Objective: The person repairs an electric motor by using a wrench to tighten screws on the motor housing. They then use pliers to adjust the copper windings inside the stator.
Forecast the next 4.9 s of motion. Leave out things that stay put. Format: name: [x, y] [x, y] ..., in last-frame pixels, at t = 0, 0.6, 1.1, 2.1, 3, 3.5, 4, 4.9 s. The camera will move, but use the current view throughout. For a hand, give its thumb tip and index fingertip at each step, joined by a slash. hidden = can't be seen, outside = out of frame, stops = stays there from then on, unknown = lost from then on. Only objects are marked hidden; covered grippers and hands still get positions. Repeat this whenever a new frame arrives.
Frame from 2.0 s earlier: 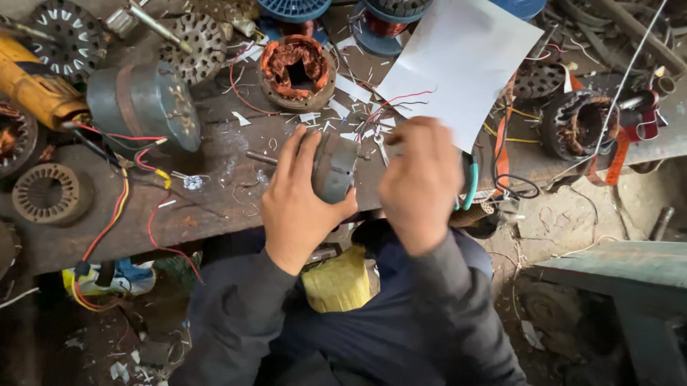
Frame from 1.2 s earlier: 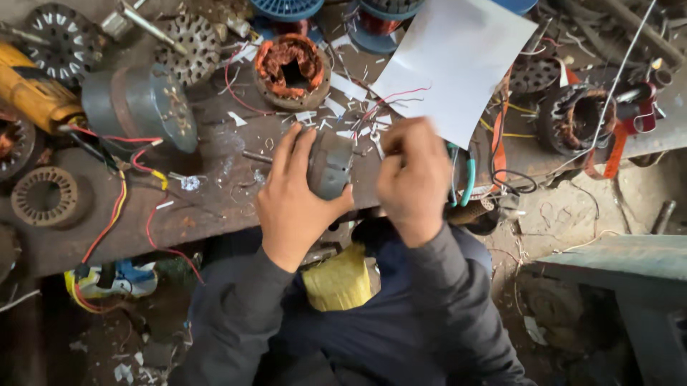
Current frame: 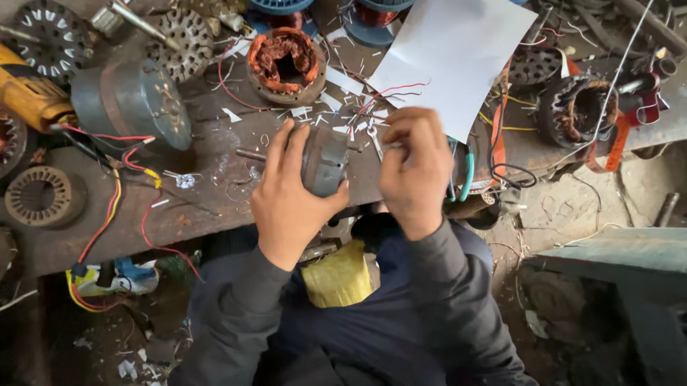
copper-wound stator with red leads: [315, 159] [312, 156] [313, 161] [316, 169] [315, 171] [318, 162] [317, 159] [331, 141]
gray cup-shaped motor end cover: [301, 155] [298, 153] [300, 158] [297, 166] [298, 166] [299, 156] [299, 153] [315, 135]
gray motor end cover with rotor shaft: [331, 163] [328, 161] [329, 167] [335, 173] [333, 175] [337, 168] [337, 166] [349, 147]
left hand: [342, 184]/[305, 128] [339, 184]/[302, 127] [340, 186]/[303, 128] [283, 131]/[276, 129] [266, 175]/[260, 162] [339, 201]/[277, 161] [280, 190]/[276, 169] [275, 183]/[275, 169]
right hand: [396, 149]/[387, 139] [395, 146]/[383, 129] [369, 141]/[370, 149] [354, 143]/[355, 149] [414, 153]/[418, 151] [360, 194]/[364, 182] [329, 211]/[351, 199] [348, 193]/[353, 189]

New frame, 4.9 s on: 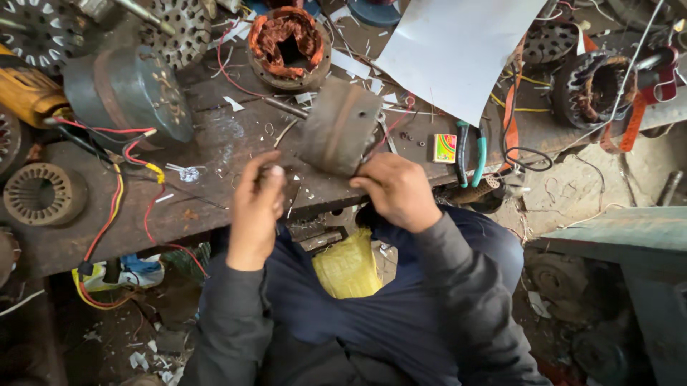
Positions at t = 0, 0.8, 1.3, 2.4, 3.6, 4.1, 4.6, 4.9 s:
copper-wound stator with red leads: [339, 127] [353, 123] [369, 121] [351, 123] [302, 148] [285, 147] [283, 157] [289, 162]
gray cup-shaped motor end cover: [321, 120] [338, 108] [354, 108] [332, 111] hidden hidden hidden [259, 136]
gray motor end cover with rotor shaft: [359, 133] [369, 136] [385, 134] [373, 128] [344, 151] [406, 143] [412, 109] [399, 81]
left hand: [279, 173]/[278, 157] [267, 85]/[271, 103] [338, 180]/[325, 186] [359, 166]/[377, 126] [309, 196]/[297, 103] [292, 197]/[259, 111] [287, 202]/[254, 133] [288, 205]/[276, 145]
right hand: [357, 182]/[363, 178] [361, 168]/[378, 155] [355, 204]/[348, 167] [425, 118]/[435, 115] [372, 151]/[371, 146] [433, 145]/[431, 139] [437, 116]/[436, 111] [423, 88]/[423, 83]

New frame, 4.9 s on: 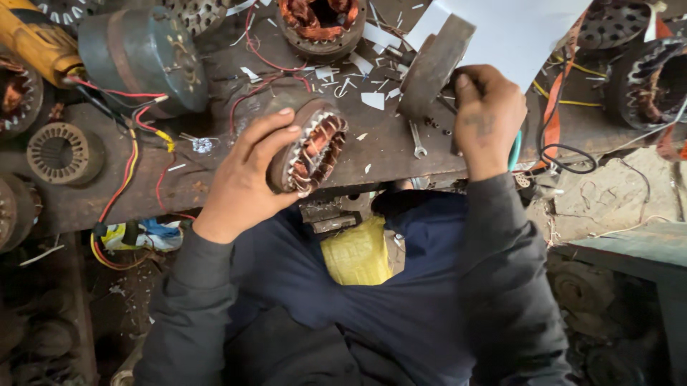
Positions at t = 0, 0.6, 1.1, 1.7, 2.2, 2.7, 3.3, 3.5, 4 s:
copper-wound stator with red leads: [308, 148] [294, 138] [317, 135] [329, 129] [330, 133] [366, 164] [439, 176] [449, 169] [455, 174]
gray cup-shaped motor end cover: [279, 118] [269, 98] [280, 107] [297, 110] [305, 127] [300, 157] [287, 203] [291, 215] [278, 201]
gray motor end cover with rotor shaft: [437, 68] [422, 41] [413, 35] [425, 35] stops
left hand: [303, 192]/[295, 129] [297, 182]/[267, 104] [314, 182]/[306, 108] [324, 187]/[324, 93] [308, 179]/[320, 96] [304, 221]/[324, 120] [269, 283]/[232, 123] [269, 295]/[236, 133] [264, 322]/[216, 168]
right hand: [463, 77]/[465, 71] [451, 45]/[451, 42] [436, 36]/[436, 28] [323, 173]/[358, 69] [304, 177]/[339, 80] [358, 228]/[378, 105] [507, 212]/[444, 89] [501, 201]/[443, 89] [492, 198]/[442, 103]

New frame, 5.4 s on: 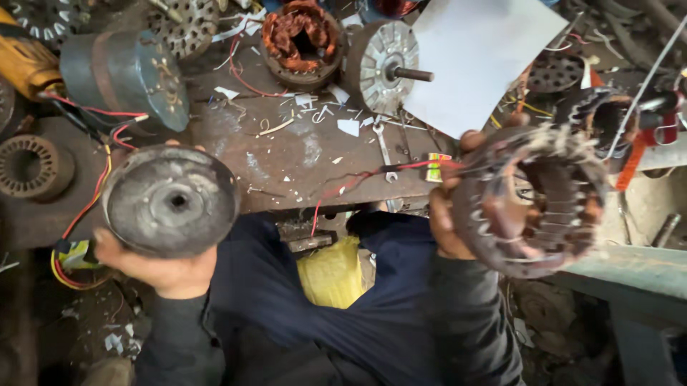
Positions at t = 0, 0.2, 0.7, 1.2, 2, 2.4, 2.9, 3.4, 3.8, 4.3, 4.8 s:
copper-wound stator with red leads: [529, 200] [493, 211] [434, 185] [414, 195] [366, 237] [373, 235] [367, 233] [362, 231] [352, 221] [329, 185] [325, 174]
gray cup-shaped motor end cover: [172, 200] [211, 164] [254, 150] [246, 140] stops
left hand: [96, 235]/[138, 160] [140, 176]/[174, 139] [210, 137]/[215, 128] [196, 140]/[188, 135] [357, 290]/[350, 258] [339, 267]/[318, 240] [323, 254]/[311, 251] [313, 236]/[322, 227] [344, 252]/[347, 225] [356, 231]/[336, 206] [344, 215]/[335, 196]
right hand: [538, 201]/[522, 130] [540, 214]/[524, 132] [457, 166]/[418, 112] [467, 173]/[401, 122] [399, 299]/[400, 187] [379, 313]/[424, 218] [370, 306]/[418, 212] [377, 296]/[413, 194] [337, 286]/[393, 208] [454, 178]/[519, 147] [471, 160]/[486, 162]

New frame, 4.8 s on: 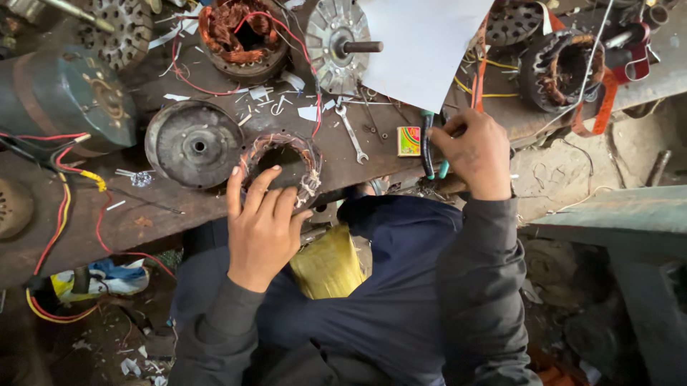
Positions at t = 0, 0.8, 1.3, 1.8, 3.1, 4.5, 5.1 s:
pliers with teal and black handles: [435, 145] [435, 143] [460, 124] [481, 143] [290, 226] [304, 234] [302, 222]
left hand: [307, 211]/[293, 192] [321, 187]/[309, 175] [308, 155]/[301, 156] [305, 218]/[288, 199] [301, 210]/[283, 194] [298, 205]/[284, 196] [301, 204]/[285, 197]
right hand: [433, 133]/[450, 132] [427, 123]/[451, 120] [467, 113]/[468, 126] [508, 113]/[496, 108] [363, 237]/[356, 219] [350, 248]/[329, 230] [354, 228]/[348, 209]

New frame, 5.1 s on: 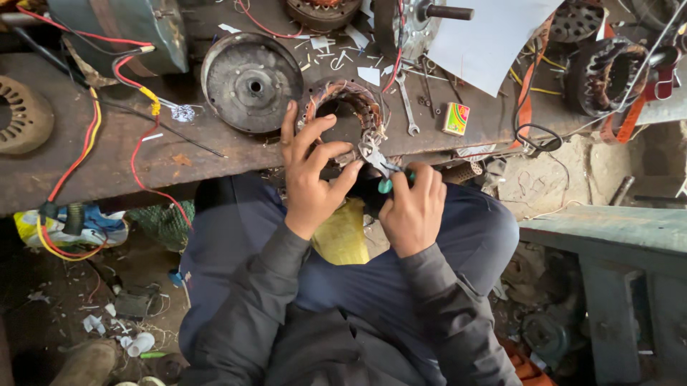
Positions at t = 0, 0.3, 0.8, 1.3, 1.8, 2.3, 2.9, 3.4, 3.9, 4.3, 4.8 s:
pliers with teal and black handles: [385, 173] [386, 174] [403, 167] [428, 168] [408, 173] [400, 174] [407, 167] [414, 173] [395, 175] [397, 198] [401, 169]
left hand: [357, 161]/[345, 149] [356, 159]/[346, 146] [369, 156]/[356, 138] [370, 148]/[360, 140] [368, 152]/[359, 143] [371, 151]/[363, 144] [373, 153]/[364, 143] [372, 152]/[363, 144] [369, 155]/[361, 146] [370, 155]/[363, 144] [370, 154]/[367, 142]
right hand: [394, 196]/[394, 176] [388, 194]/[382, 190] [405, 194]/[408, 168] [428, 192]/[425, 166] [419, 190]/[422, 171] [412, 198]/[408, 187] [416, 201]/[416, 169] [423, 192]/[427, 179] [409, 205]/[405, 188] [398, 216]/[392, 211] [414, 198]/[413, 171]

